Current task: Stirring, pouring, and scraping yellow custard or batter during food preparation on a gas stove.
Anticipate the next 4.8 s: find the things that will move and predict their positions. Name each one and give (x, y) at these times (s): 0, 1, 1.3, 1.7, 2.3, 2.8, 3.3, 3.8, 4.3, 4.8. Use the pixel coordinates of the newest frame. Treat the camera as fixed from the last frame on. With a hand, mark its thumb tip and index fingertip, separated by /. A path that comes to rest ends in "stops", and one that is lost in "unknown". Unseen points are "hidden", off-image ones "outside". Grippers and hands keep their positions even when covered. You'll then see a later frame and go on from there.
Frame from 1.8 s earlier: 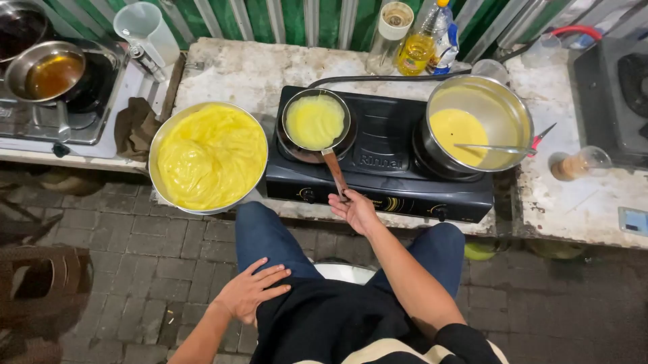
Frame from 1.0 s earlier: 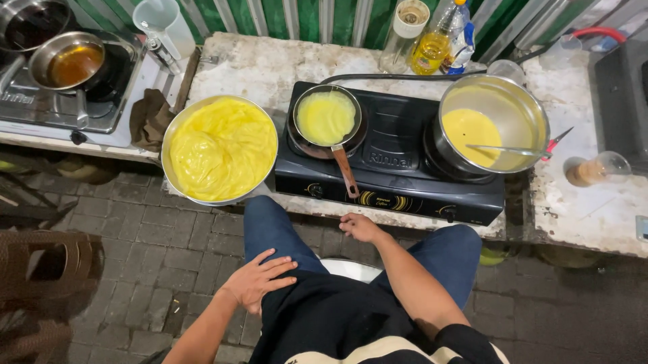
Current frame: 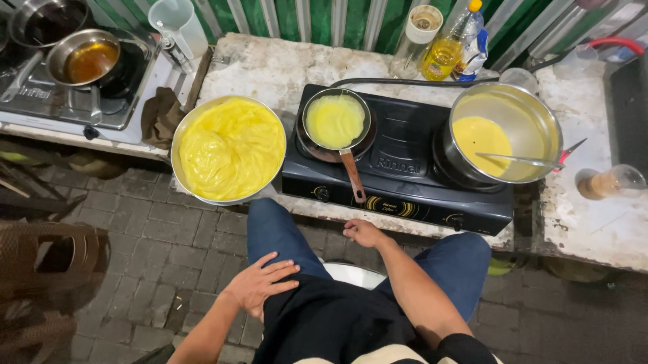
left hand: (260, 322)/(299, 281) (264, 316)/(298, 282) (262, 318)/(298, 282) (278, 309)/(299, 283) (265, 325)/(300, 284) (268, 326)/(300, 282) (276, 304)/(299, 283) (261, 323)/(300, 283) (273, 307)/(300, 284) (274, 313)/(300, 283)

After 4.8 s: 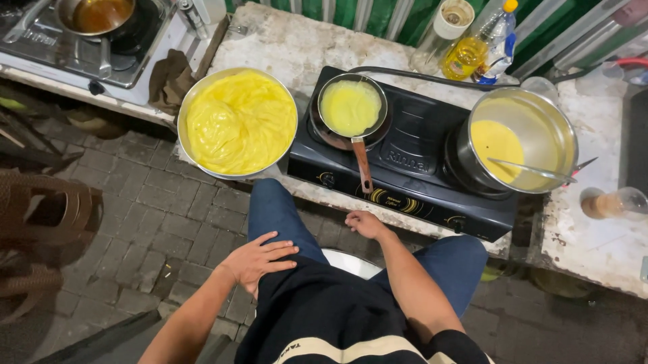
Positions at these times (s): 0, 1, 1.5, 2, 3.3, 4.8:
small frying pan with wooden handle: (352, 109) (354, 111) (347, 104) (340, 102) (339, 119) (337, 121)
thin yellow crepe: (350, 107) (350, 107) (345, 103) (338, 102) (337, 119) (334, 121)
left hand: (269, 291)/(299, 265) (275, 277)/(300, 271) (255, 293)/(288, 260) (256, 287)/(283, 258) (264, 270)/(290, 264) (267, 269)/(291, 264)
right hand: (346, 220)/(348, 218) (384, 175)/(365, 184) (361, 166)/(357, 171) (357, 166)/(353, 171) (364, 186)/(360, 192) (358, 190)/(354, 196)

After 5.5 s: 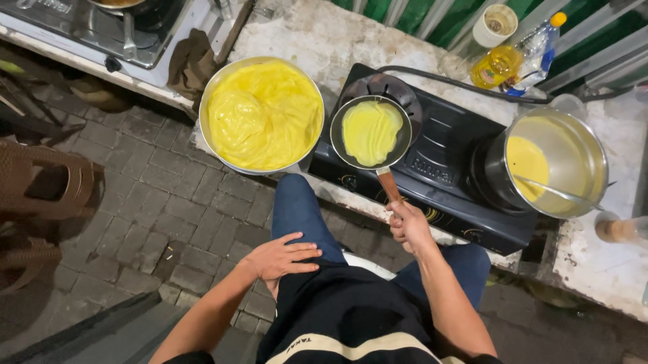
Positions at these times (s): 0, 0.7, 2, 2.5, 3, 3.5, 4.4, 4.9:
small frying pan with wooden handle: (371, 135) (385, 117) (382, 112) stops
metal ladle: (555, 190) (555, 190) (555, 190) (555, 190) (555, 190) (534, 174) (553, 192) (554, 193)
thin yellow crepe: (372, 131) (381, 114) (378, 108) stops
left hand: (296, 270)/(319, 268) (291, 274)/(320, 270) (302, 276)/(329, 275) (284, 296)/(316, 267) (291, 294)/(318, 266) (291, 301)/(322, 265) (279, 286)/(321, 264) (288, 298)/(326, 266)
right hand: (392, 201)/(387, 207) (398, 180)/(392, 184) (403, 187)/(393, 185) (363, 226)/(365, 230) (541, 188)/(533, 181) (560, 188)/(553, 185) (586, 200)/(580, 199) (583, 199)/(575, 198)

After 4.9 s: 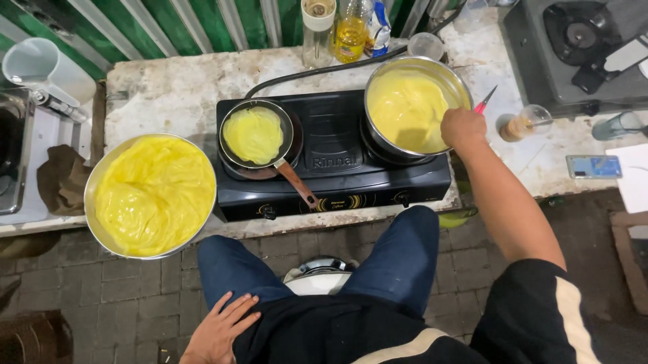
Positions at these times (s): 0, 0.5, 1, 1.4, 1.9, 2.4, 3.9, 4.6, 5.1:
small frying pan with wooden handle: (257, 136) (257, 136) (257, 136) (257, 136) (257, 136) (257, 136) (257, 136) (256, 138) (170, 163)
metal ladle: (435, 131) (436, 123) (432, 133) (430, 111) (511, 42) (443, 115) (433, 144) (433, 144) hidden
thin yellow crepe: (253, 135) (253, 135) (253, 135) (253, 135) (253, 135) (253, 135) (253, 135) (254, 135) (174, 162)
left hand: (251, 358)/(263, 311) (252, 353)/(262, 312) (251, 351)/(264, 313) (247, 349)/(264, 313) (253, 346)/(266, 313) (246, 348)/(265, 313) outside/(262, 317) (225, 352)/(215, 293) (129, 215)/(131, 216)
right hand: (457, 126)/(453, 127) (457, 128)/(455, 127) (453, 139)/(452, 141) (459, 132)/(452, 121) (542, 101)/(538, 81) (471, 152)/(464, 130) (403, 236)/(433, 221) (300, 179)/(295, 182) (235, 203)/(235, 206)

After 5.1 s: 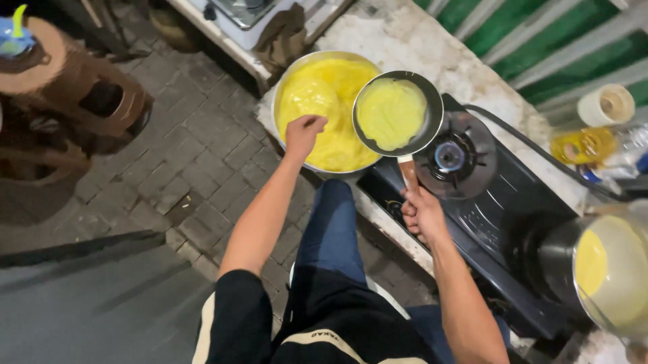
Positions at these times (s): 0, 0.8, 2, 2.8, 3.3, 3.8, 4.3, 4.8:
small frying pan with wooden handle: (398, 115) (322, 94) (313, 93) (309, 93) (331, 73) (334, 63) (348, 60) (364, 60)
thin yellow crepe: (391, 112) (313, 100) (301, 103) (299, 104) (312, 101) (316, 97) (316, 97) (317, 104)
left hand: (328, 119)/(323, 118) (288, 102)/(285, 103) (288, 123)/(286, 122) (290, 126)/(289, 128) (290, 108)/(283, 102) (293, 73)/(295, 75) (292, 65)/(299, 67) (306, 80)/(315, 73)
right hand: (409, 192)/(404, 193) (354, 160)/(353, 165) (349, 158)/(355, 159) (346, 158)/(353, 156) (363, 137)/(370, 137) (366, 128)/(372, 128) (374, 127)/(379, 130) (385, 130)/(390, 133)

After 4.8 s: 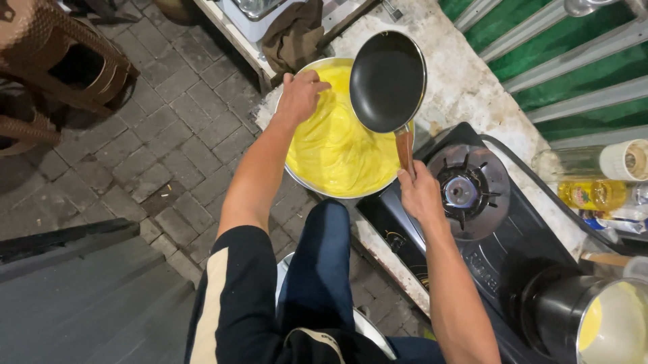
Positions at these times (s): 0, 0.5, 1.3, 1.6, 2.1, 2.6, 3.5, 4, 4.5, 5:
small frying pan with wooden handle: (388, 85) (437, 155) (437, 196) (437, 208) (443, 209) (495, 233) (544, 293) (631, 350) outside outside
metal ladle: hidden hidden hidden hidden outside outside (630, 355) outside outside outside
left hand: (316, 95)/(328, 88) (335, 81)/(337, 88) (319, 134)/(315, 148) (325, 150)/(324, 156) (334, 184)/(329, 183) (441, 319)/(435, 314) (471, 340)/(458, 346) outside outside (612, 351)/(584, 346)
right hand: (403, 170)/(406, 172) (427, 250)/(419, 245) (421, 291)/(414, 284) (421, 301)/(414, 294) (426, 303)/(417, 296) (461, 358)/(462, 347) outside outside outside outside

